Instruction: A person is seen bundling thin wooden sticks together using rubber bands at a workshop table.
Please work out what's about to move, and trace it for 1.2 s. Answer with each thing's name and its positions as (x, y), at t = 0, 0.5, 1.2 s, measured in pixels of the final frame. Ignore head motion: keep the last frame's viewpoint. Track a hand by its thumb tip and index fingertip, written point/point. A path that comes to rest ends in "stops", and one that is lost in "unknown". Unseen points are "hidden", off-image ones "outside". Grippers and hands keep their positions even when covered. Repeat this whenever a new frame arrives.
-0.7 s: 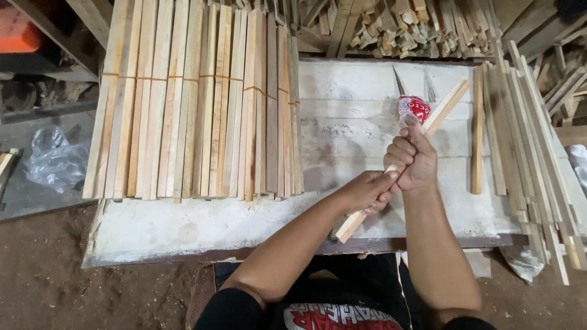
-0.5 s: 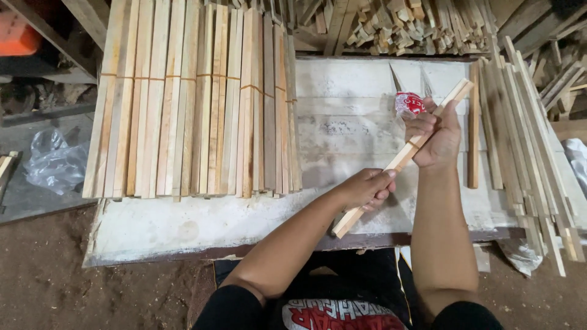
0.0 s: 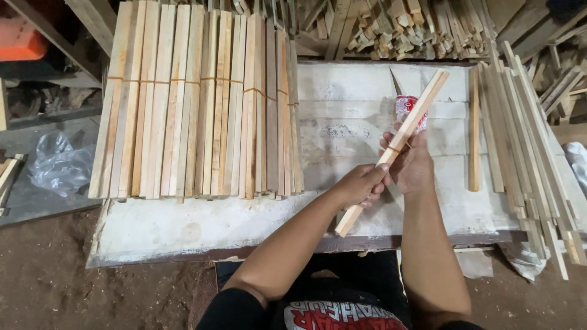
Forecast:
small bundle of wooden sticks: (393, 153) (383, 157) (260, 119)
left hand: (385, 166)/(386, 183) (380, 167)/(382, 184) (260, 234)/(265, 220)
right hand: (427, 130)/(397, 126) (387, 141)/(393, 148) (263, 102)/(273, 111)

